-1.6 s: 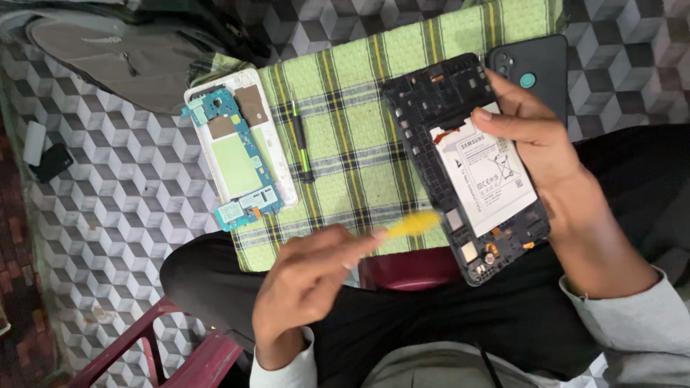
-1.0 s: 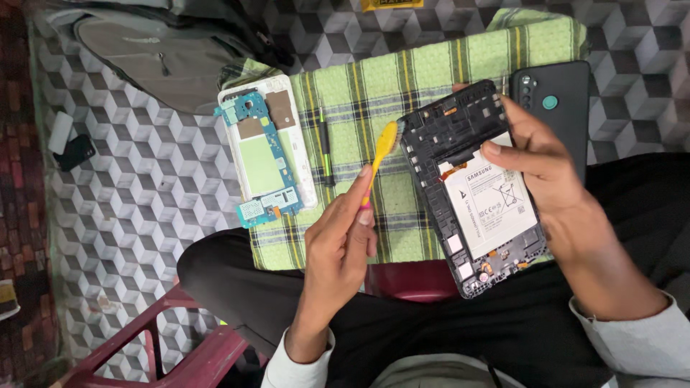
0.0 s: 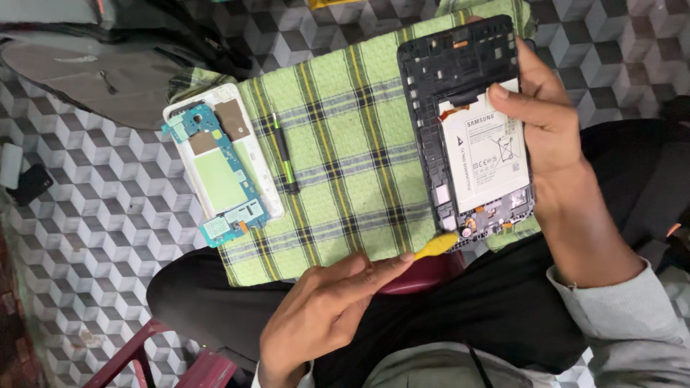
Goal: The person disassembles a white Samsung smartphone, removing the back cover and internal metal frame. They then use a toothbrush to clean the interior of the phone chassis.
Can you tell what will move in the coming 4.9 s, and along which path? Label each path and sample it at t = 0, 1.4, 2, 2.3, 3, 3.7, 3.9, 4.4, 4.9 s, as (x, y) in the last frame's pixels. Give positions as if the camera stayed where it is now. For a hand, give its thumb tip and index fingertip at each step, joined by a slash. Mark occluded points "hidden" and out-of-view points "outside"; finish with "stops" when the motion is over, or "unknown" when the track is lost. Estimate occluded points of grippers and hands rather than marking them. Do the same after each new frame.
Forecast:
black Samsung chassis with white battery: (467, 131) (440, 154) (453, 145) (443, 158) (459, 130) (431, 144) (437, 137) (433, 143) (438, 137)
yellow and pink toothbrush: (395, 265) (354, 207) (390, 270) (362, 209) (391, 264) (369, 215) (382, 243) (368, 225) (371, 222)
left hand: (368, 291)/(402, 250) (349, 233)/(356, 190) (363, 293)/(395, 259) (350, 241)/(361, 198) (362, 295)/(397, 253) (353, 246)/(376, 198) (361, 268)/(394, 227) (346, 257)/(374, 208) (350, 255)/(376, 205)
right hand: (491, 96)/(477, 37) (457, 120)/(437, 64) (472, 109)/(455, 50) (459, 114)/(437, 71) (480, 94)/(467, 63) (445, 123)/(444, 53) (451, 116)/(455, 43) (448, 123)/(446, 52) (454, 113)/(459, 42)

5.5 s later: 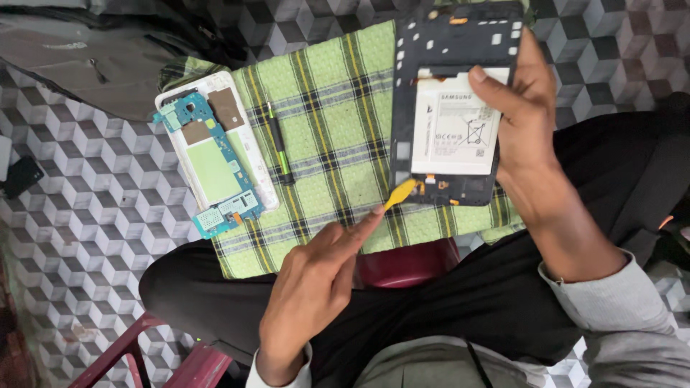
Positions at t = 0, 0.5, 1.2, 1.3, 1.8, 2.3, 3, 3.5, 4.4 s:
black Samsung chassis with white battery: (455, 106) (484, 84) (493, 81) (494, 81) (487, 84) (496, 81) (484, 90) (480, 86) (480, 93)
yellow and pink toothbrush: (369, 221) (362, 195) (404, 215) (380, 198) (387, 197) (406, 217) (406, 211) (414, 215) (381, 241)
left hand: (345, 251)/(371, 200) (352, 228)/(362, 176) (382, 244)/(403, 197) (365, 235)/(382, 187) (372, 233)/(385, 183) (385, 253)/(409, 203) (389, 238)/(410, 194) (395, 248)/(423, 201) (364, 260)/(400, 222)
right hand: (470, 72)/(474, 37) (514, 53)/(532, 24) (526, 53)/(553, 22) (527, 52)/(553, 23) (522, 60)/(556, 19) (528, 51)/(553, 25) (514, 63)/(556, 24) (513, 62)/(553, 25) (516, 61)/(530, 34)

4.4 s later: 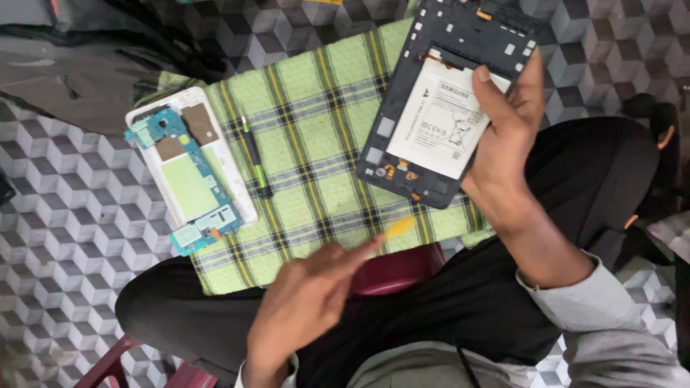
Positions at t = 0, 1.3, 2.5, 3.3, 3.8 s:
black Samsung chassis with white battery: (450, 102) (377, 171) (362, 170) (360, 164) (354, 165)
yellow and pink toothbrush: (361, 250) (261, 156) stops
left hand: (346, 269)/(379, 230) (287, 188)/(270, 156) (338, 220)/(329, 190) (348, 219)/(339, 187) (346, 216)/(336, 187)
right hand: (481, 71)/(493, 46) (410, 127)/(395, 118) (383, 127)/(375, 78) (378, 131)/(380, 73) (375, 119)/(372, 79)

